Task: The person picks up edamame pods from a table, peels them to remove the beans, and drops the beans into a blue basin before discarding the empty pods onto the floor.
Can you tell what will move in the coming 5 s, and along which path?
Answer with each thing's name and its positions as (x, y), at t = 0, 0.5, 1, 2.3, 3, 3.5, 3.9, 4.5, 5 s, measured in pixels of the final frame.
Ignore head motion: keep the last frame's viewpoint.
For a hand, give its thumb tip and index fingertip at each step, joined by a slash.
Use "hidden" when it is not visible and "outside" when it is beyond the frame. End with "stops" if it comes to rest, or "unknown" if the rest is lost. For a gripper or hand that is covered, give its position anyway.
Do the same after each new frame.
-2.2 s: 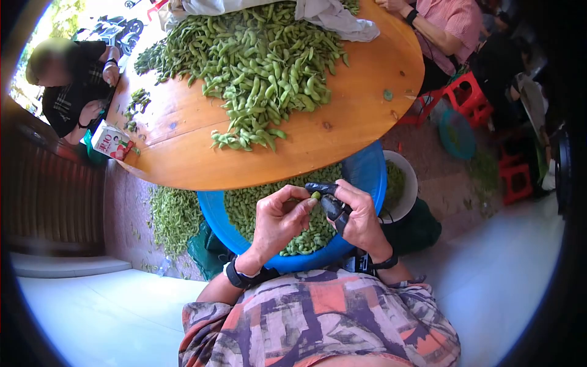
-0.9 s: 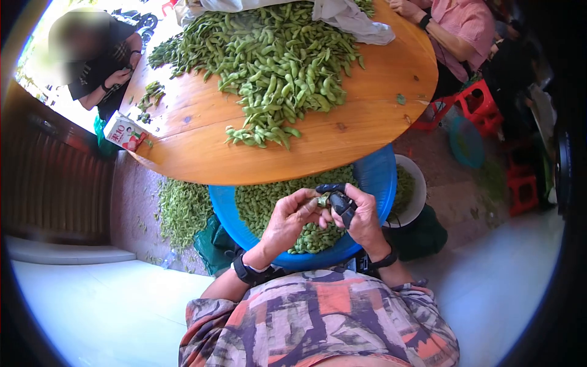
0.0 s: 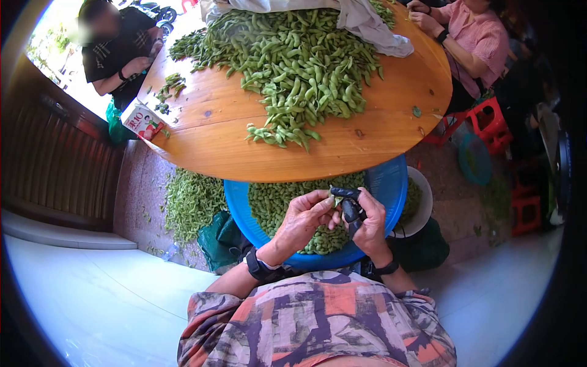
green edamame pod: hidden hidden hidden (336, 197) (336, 201) (335, 200) (334, 206) (325, 203) (331, 204)
left hand: (330, 197)/(338, 200) (327, 208)/(340, 201) (311, 214)/(317, 205) (337, 202)/(331, 201) (332, 203)/(329, 205) (333, 204)/(329, 212) (332, 205)/(327, 217) (322, 203)/(329, 203) (323, 197)/(326, 208)
right hand: (348, 210)/(342, 196) (344, 217)/(339, 202) (442, 207)/(442, 186) (344, 205)/(339, 194) (350, 205)/(340, 202) (342, 209)/(339, 202) (346, 214)/(342, 213) (335, 219)/(337, 203) (346, 205)/(339, 210)

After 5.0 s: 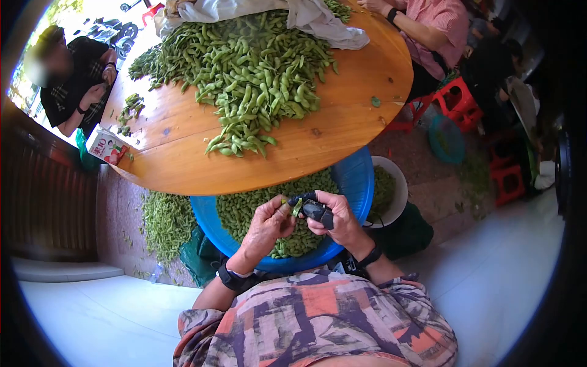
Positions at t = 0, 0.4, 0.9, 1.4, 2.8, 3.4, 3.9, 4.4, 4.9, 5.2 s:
left hand: (287, 201)/(292, 212) (290, 202)/(296, 202) (286, 205)/(289, 199) (290, 207)/(299, 205) (289, 210)/(286, 203) (296, 214)/(294, 210) (297, 209)/(296, 211) (285, 201)/(294, 203) (286, 212)/(294, 203) (262, 178)/(278, 164)
right hand: (310, 206)/(304, 212) (305, 207)/(298, 202) (306, 209)/(299, 200) (307, 205)/(302, 202) (313, 208)/(298, 203) (310, 205)/(304, 200) (307, 214)/(303, 205) (307, 213)/(300, 200) (307, 217)/(315, 208) (413, 189)/(413, 166)

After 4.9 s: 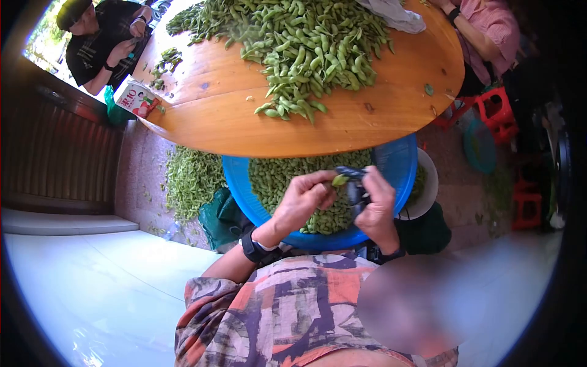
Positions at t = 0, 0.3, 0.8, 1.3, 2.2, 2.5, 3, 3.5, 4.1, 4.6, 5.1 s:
green edamame pod: hidden hidden (325, 112) (354, 170) (345, 187) (344, 184) (335, 174) (338, 173) (343, 179) (447, 161) hidden
green edamame pod: (318, 106) (318, 106) (318, 106) (318, 106) (318, 106) (318, 106) (318, 106) (318, 106) (318, 106) (318, 106) (341, 114)
left hand: (325, 187)/(335, 178) (309, 147)/(329, 134) (317, 120)/(328, 106) (345, 176)/(344, 174) (350, 192)/(347, 177) (338, 186)/(344, 175) (334, 179)/(345, 164) (340, 177)/(346, 176) (342, 183)/(349, 182) (316, 140)/(328, 128) (338, 123)/(342, 111)
right hand: (349, 196)/(358, 188) (451, 188)/(455, 165) (419, 164)/(413, 147) (369, 179)/(356, 174) (355, 198)/(348, 192) (359, 202)/(355, 192) (344, 197)/(343, 181) (354, 192)/(352, 177) (355, 186)/(351, 182) (452, 187)/(454, 163) (404, 172)/(401, 155)

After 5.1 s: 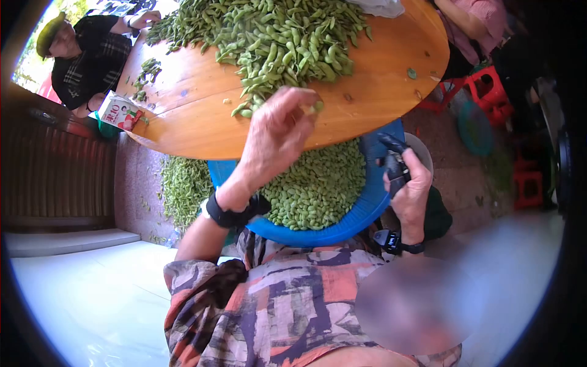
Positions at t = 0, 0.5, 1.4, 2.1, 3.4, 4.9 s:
green edamame pod: (316, 107) (336, 172) (326, 179) (321, 175) hidden hidden
left hand: (312, 117)/(315, 104) (329, 178)/(323, 176) (323, 176)/(325, 192) (315, 175)/(325, 170) (283, 90)/(287, 82) (334, 176)/(323, 151)
right hand: (389, 161)/(385, 144) (348, 189)/(338, 171) (338, 191)/(333, 178) (337, 192)/(332, 178) (386, 157)/(381, 138) (347, 180)/(337, 182)

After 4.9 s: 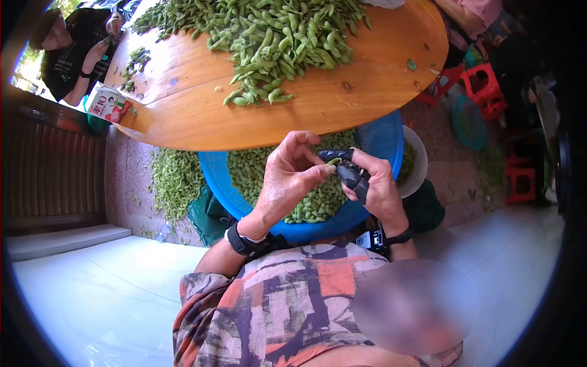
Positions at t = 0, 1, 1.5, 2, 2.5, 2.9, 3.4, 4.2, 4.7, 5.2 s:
green edamame pod: (333, 162) (347, 172) (388, 151) hidden hidden hidden hidden hidden hidden hidden
green edamame pod: hidden hidden hidden hidden (331, 144) (335, 160) (325, 174) (354, 147) hidden hidden
green edamame pod: (283, 98) (283, 98) (283, 98) (283, 98) (283, 98) (283, 98) (283, 98) (283, 98) (286, 96) (337, 136)
left hand: (333, 168)/(320, 141) (306, 173)/(310, 172) (301, 148)/(307, 138) (267, 88)/(271, 83) (321, 155)/(319, 149) (320, 161)/(322, 145) (318, 174)/(324, 163) (330, 190)/(342, 178) (275, 99)/(285, 90) (328, 145)/(327, 133)
right hand: (346, 172)/(336, 174) (349, 175)/(341, 156) (404, 153)/(396, 153) (401, 150)/(394, 131) (348, 152)/(332, 158) (354, 163)/(336, 164) (344, 189)/(338, 179) (365, 166)/(369, 165) (419, 154)/(419, 135) (346, 153)/(335, 146)

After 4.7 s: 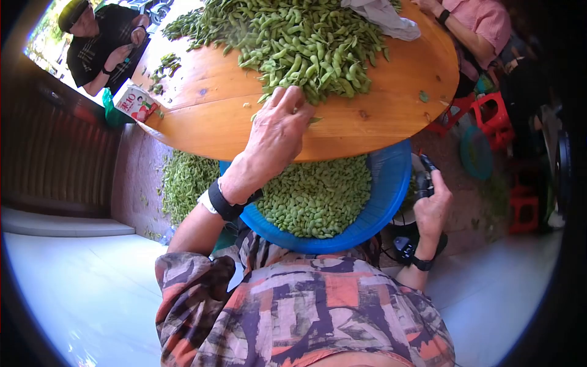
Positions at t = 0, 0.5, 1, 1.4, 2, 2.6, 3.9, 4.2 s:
green edamame pod: (311, 119) (353, 159) (351, 166) (354, 174) (349, 189) (337, 179) (341, 186) (341, 194)
left hand: (301, 121)/(310, 113) (344, 166)/(344, 155) (337, 177)/(333, 154) (343, 178)/(339, 164) (335, 191)/(344, 177) (339, 190)/(341, 175) (338, 192)/(338, 193) (334, 196)/(338, 197)
right hand: (424, 179)/(425, 162) (359, 174)/(350, 168) (368, 178)/(353, 182) (368, 182)/(354, 182) (365, 188)/(350, 188) (363, 195)/(352, 188) (350, 192)/(345, 183) (354, 199)/(345, 196)

